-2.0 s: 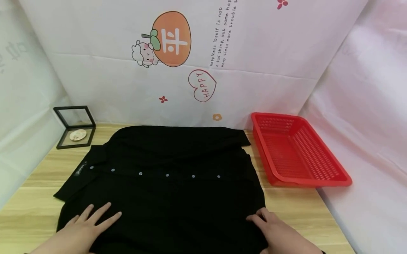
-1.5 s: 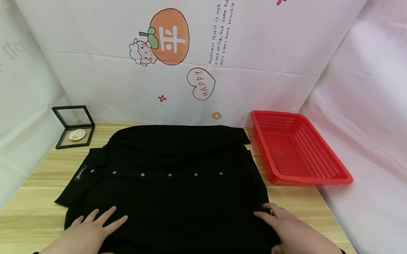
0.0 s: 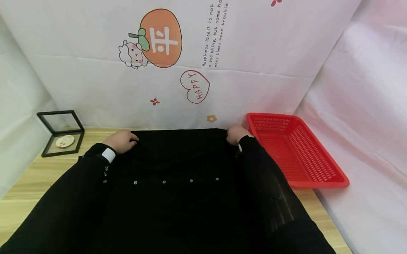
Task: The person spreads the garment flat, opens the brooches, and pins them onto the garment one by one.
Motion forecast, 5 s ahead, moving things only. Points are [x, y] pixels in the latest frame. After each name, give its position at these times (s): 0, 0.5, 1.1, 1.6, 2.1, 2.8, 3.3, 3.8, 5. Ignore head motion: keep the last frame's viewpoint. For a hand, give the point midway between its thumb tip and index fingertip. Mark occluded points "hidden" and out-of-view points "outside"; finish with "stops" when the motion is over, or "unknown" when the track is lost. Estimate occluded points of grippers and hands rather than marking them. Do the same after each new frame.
left hand: [141, 142] [136, 137] [130, 137] [114, 134] unknown
right hand: [234, 139] [237, 135] [236, 137] [237, 136] [237, 135] [236, 137] [199, 145] [214, 142] [233, 192]

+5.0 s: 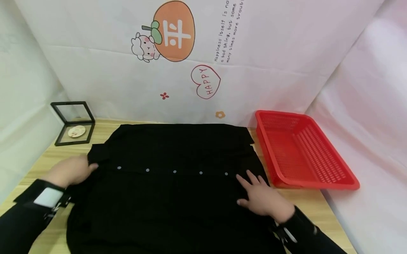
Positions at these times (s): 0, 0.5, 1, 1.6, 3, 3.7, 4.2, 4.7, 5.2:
right hand: [241, 189] [249, 200] [256, 238] [264, 233] [268, 227] [243, 184] [233, 169] [235, 165] [242, 176]

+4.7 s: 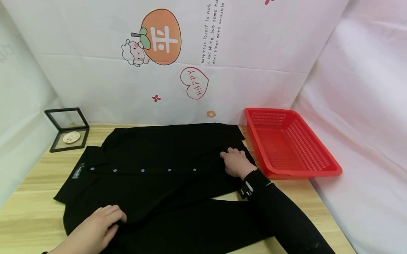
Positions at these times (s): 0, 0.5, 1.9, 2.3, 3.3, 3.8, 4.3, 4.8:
left hand: [127, 225] [129, 226] [92, 227] [97, 228] [110, 222] [127, 172] [135, 142] [136, 141]
right hand: [226, 161] [232, 169] [275, 230] [280, 240] [254, 214] [221, 168] [222, 139] [222, 136]

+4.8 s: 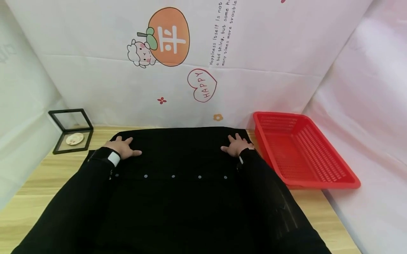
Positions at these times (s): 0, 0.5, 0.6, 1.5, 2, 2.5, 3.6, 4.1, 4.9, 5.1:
left hand: [140, 144] [144, 157] [142, 173] [103, 222] unknown
right hand: [229, 140] [217, 164] [223, 189] [283, 253] outside outside [246, 227] [237, 187] [238, 146] [235, 144]

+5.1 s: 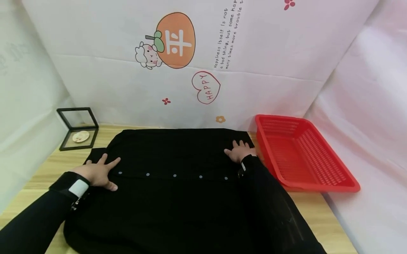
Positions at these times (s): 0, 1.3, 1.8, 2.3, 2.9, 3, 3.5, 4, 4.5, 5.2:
left hand: [123, 174] [115, 155] [79, 188] [84, 186] [101, 225] [100, 225] [107, 231] [108, 223] [113, 222] [107, 205]
right hand: [236, 146] [224, 159] [224, 158] [226, 159] [250, 228] [253, 227] [259, 245] [260, 228] [262, 230] [263, 220]

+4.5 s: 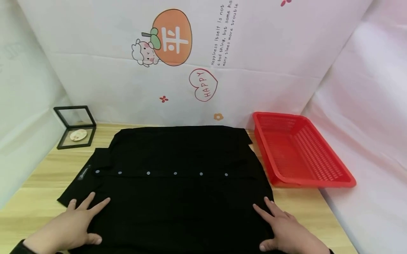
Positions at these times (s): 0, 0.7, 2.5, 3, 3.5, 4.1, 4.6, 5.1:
round cream pin brooch with metal back: [78, 135] [78, 135] [80, 134] [80, 132] [82, 129] [141, 137] [195, 169] [204, 164]
left hand: [112, 220] [105, 203] [85, 138] [81, 137] [87, 129] [144, 138] [196, 167] [200, 163]
right hand: [260, 226] [260, 217] [254, 212] [251, 206] [237, 189] [214, 185] [203, 170] [212, 163]

